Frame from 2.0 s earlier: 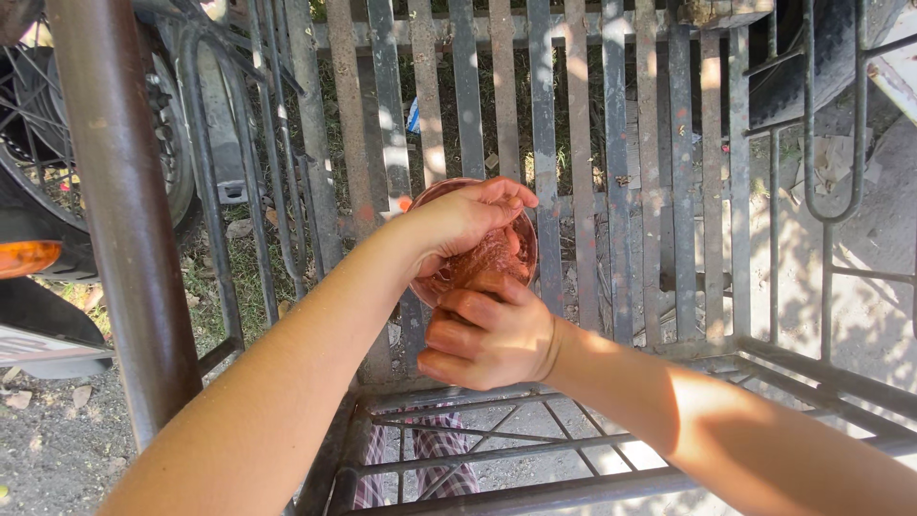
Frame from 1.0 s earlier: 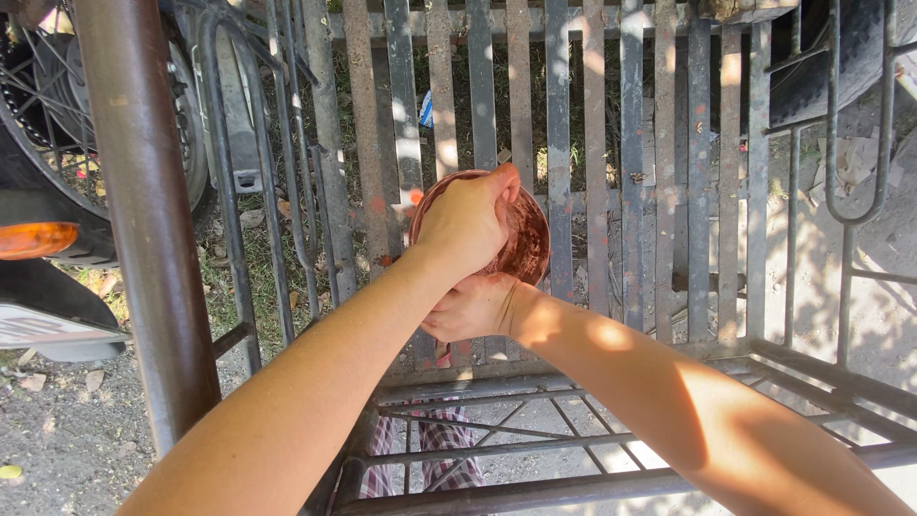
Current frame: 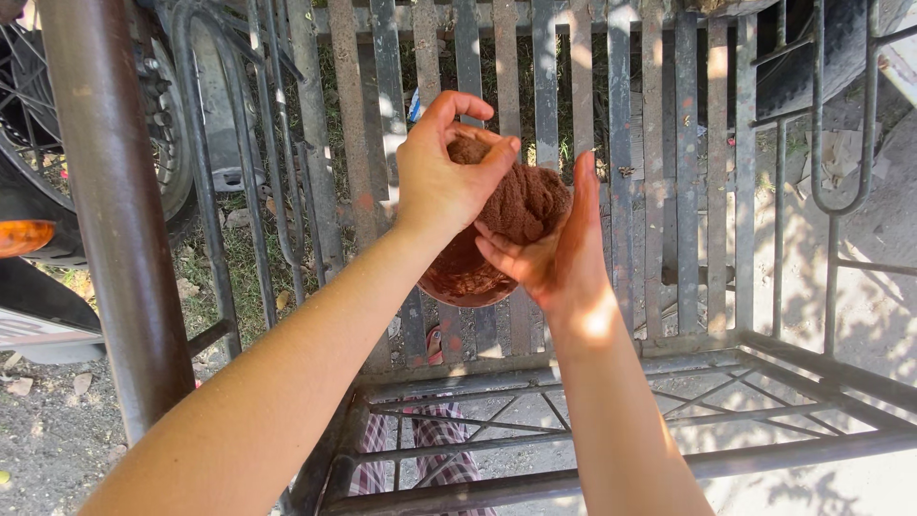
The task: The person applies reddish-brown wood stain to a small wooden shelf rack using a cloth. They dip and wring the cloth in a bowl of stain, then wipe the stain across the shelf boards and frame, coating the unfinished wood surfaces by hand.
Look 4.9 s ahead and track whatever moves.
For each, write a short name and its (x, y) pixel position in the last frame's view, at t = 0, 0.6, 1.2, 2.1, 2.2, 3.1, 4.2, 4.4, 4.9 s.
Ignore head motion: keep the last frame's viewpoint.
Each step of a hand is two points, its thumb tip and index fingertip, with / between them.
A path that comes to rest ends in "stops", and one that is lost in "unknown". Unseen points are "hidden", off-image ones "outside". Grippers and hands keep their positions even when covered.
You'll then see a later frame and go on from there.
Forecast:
brown stain-soaked cloth: (519, 198) (493, 206) (494, 246) (521, 213) (515, 221) outside hidden hidden hidden
left hand: (514, 141)/(486, 118) (483, 165)/(493, 174) (512, 199)/(525, 206) (498, 176)/(483, 189) (489, 192)/(473, 196) outside unknown
right hand: (584, 163)/(513, 172) (527, 176)/(545, 200) (477, 233)/(497, 237) (514, 230)/(533, 199) (517, 238)/(535, 218) outside unknown

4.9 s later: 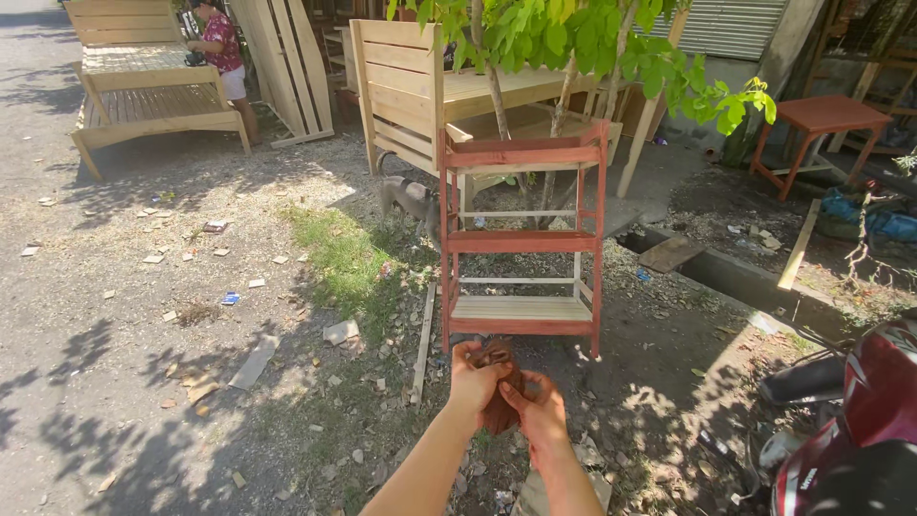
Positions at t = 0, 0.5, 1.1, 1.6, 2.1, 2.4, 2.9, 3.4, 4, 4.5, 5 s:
brown stain-soaked cloth: (502, 394) (519, 317) (552, 269) (574, 273) (584, 276) (597, 270) (599, 262) (566, 252) (560, 211) (580, 219) (595, 226)
left hand: (508, 366)/(483, 346) (513, 316)/(516, 288) (541, 260)/(548, 268) (556, 258)/(558, 266) (562, 253)/(566, 260) (603, 245)/(602, 245) (599, 215)/(599, 212) (534, 228)/(535, 229) (541, 215)/(524, 180) (551, 204)/(548, 187) (557, 199)/(556, 197)
right hand: (503, 383)/(513, 373) (529, 311)/(532, 302) (560, 263)/(559, 265) (600, 264)/(596, 271) (650, 276)/(646, 281) (626, 294)/(629, 296) (613, 274)/(600, 278) (593, 240)/(594, 237) (602, 207)/(602, 201) (630, 205)/(633, 199) (644, 215)/(649, 206)

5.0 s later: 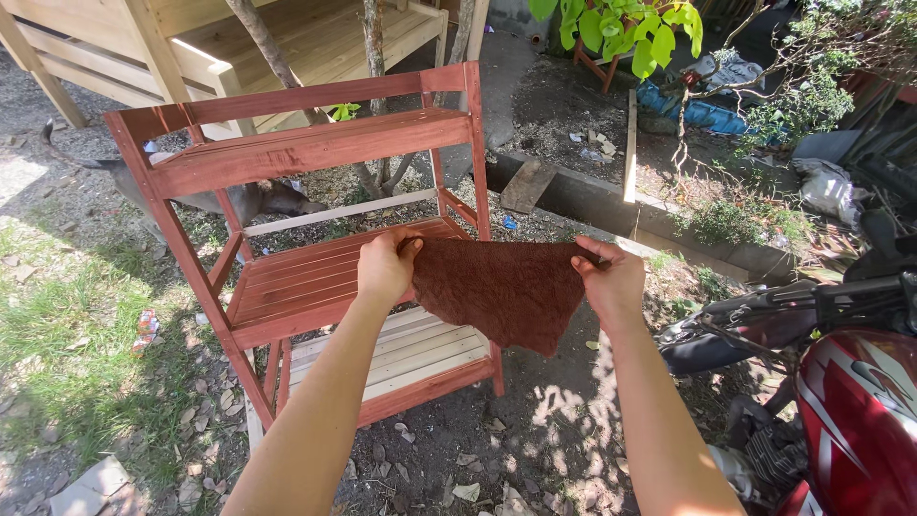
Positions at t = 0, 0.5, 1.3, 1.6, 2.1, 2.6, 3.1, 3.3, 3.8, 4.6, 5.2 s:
brown stain-soaked cloth: (499, 287) (501, 280) (482, 319) (471, 307) (419, 304) (474, 314) (463, 339) (452, 347) (447, 363) (436, 354) (439, 354)
left hand: (421, 242)/(417, 234) (415, 232)/(399, 250) (461, 244)/(487, 271) (464, 281)/(437, 258) (426, 255)/(424, 254) (450, 296)/(450, 282) (437, 308)/(421, 307) (432, 309)/(422, 296) (420, 338)/(410, 318) (436, 371)/(423, 355) (369, 416)/(361, 403)
right hand: (575, 260)/(579, 240) (597, 243)/(598, 251) (489, 274)/(493, 257) (495, 260)/(486, 250) (468, 264)/(488, 266) (516, 296)/(466, 292) (489, 334)/(467, 321) (475, 344)/(454, 328) (469, 361)/(447, 345) (449, 359)/(452, 364) (431, 361)/(439, 360)

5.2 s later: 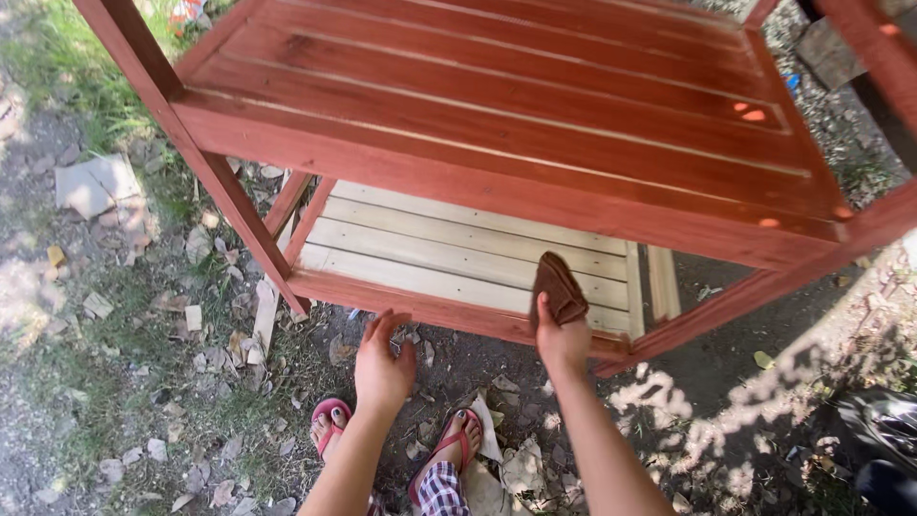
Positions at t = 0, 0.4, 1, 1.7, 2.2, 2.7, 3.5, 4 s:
brown stain-soaked cloth: (559, 291) (473, 296) (509, 304) (497, 304) (597, 348) (588, 350) (408, 243) (372, 215)
left hand: (409, 343)/(407, 316) (377, 316)/(374, 291) (393, 293)/(397, 270) (479, 293)/(478, 268) (513, 337)/(513, 307) (521, 331)/(519, 301) (394, 258)/(381, 227) (356, 208)/(349, 180)
right hand: (541, 298)/(552, 295) (447, 319)/(460, 275) (496, 313)/(506, 287) (476, 315)/(490, 290) (581, 366)/(603, 330) (572, 372)/(594, 333) (373, 266)/(388, 235) (359, 234)/(352, 214)

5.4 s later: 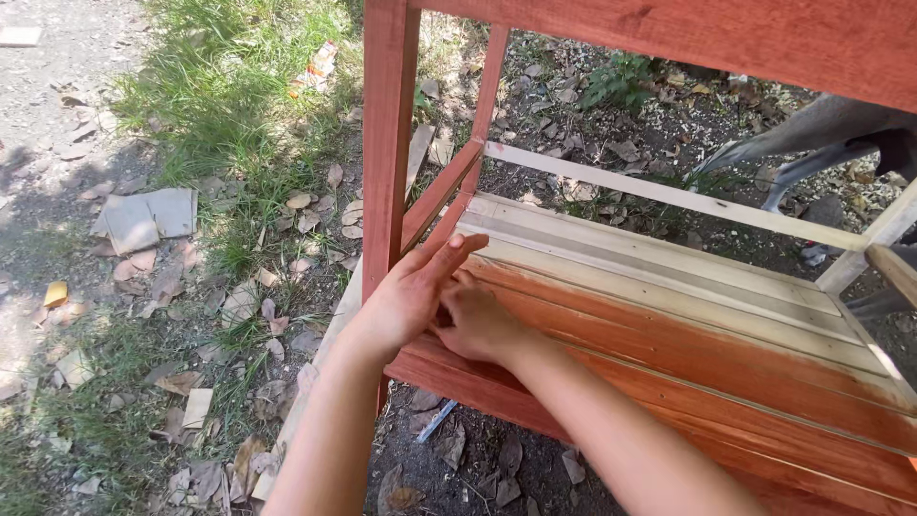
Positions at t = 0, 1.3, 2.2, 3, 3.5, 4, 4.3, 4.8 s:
brown stain-soaked cloth: (446, 311) hidden (520, 331) (517, 293) (502, 287) (495, 278) (791, 364) (505, 254)
left hand: (461, 254)/(485, 243) (460, 227)/(478, 223) (434, 214)/(462, 211) (450, 314)/(450, 288) (445, 314)/(432, 278) (466, 294)/(471, 272) (477, 307)/(478, 271) (485, 265)/(475, 244)
right hand: (429, 330)/(427, 318) (434, 293)/(431, 267) (513, 364)/(485, 333) (529, 319)/(501, 284) (520, 315)/(482, 282) (501, 301)/(478, 274) (768, 372)/(750, 337) (464, 282)/(454, 257)

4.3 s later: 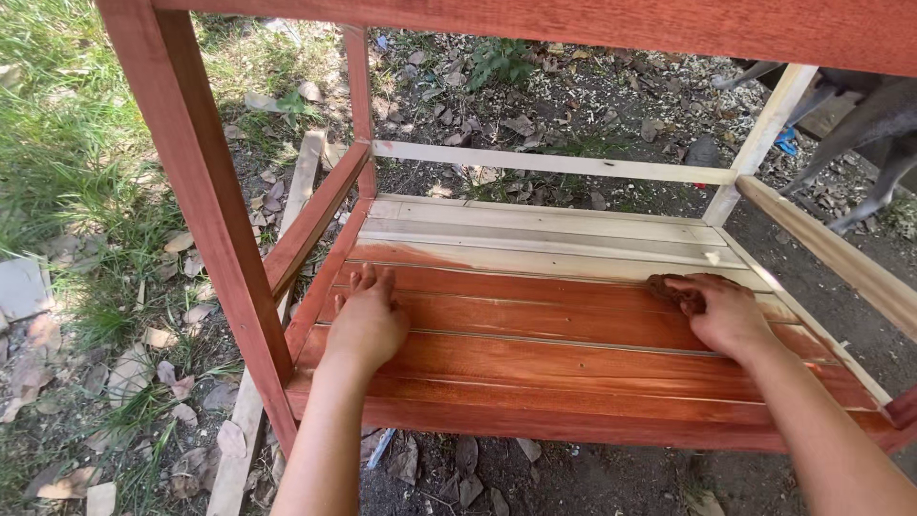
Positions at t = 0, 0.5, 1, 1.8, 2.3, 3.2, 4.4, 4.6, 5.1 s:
brown stain-soaked cloth: (685, 294) (411, 248) (697, 289) (740, 340) (399, 319) (730, 352) (725, 373) (761, 323) (688, 324)
left hand: (391, 308)/(387, 271) (385, 264)/(373, 244) (401, 278)/(389, 264) (409, 279)/(408, 268) (389, 259)/(383, 249) (621, 364)/(630, 319) (624, 292)/(637, 266) (590, 278)/(610, 254) (694, 367)/(674, 290)
right hand: (669, 305)/(649, 277) (374, 285)/(359, 262) (686, 310)/(671, 274) (718, 357)/(684, 334) (365, 376)/(351, 350) (724, 388)/(695, 335) (726, 396)/(697, 349) (741, 331)/(741, 305) (760, 313)/(748, 269)

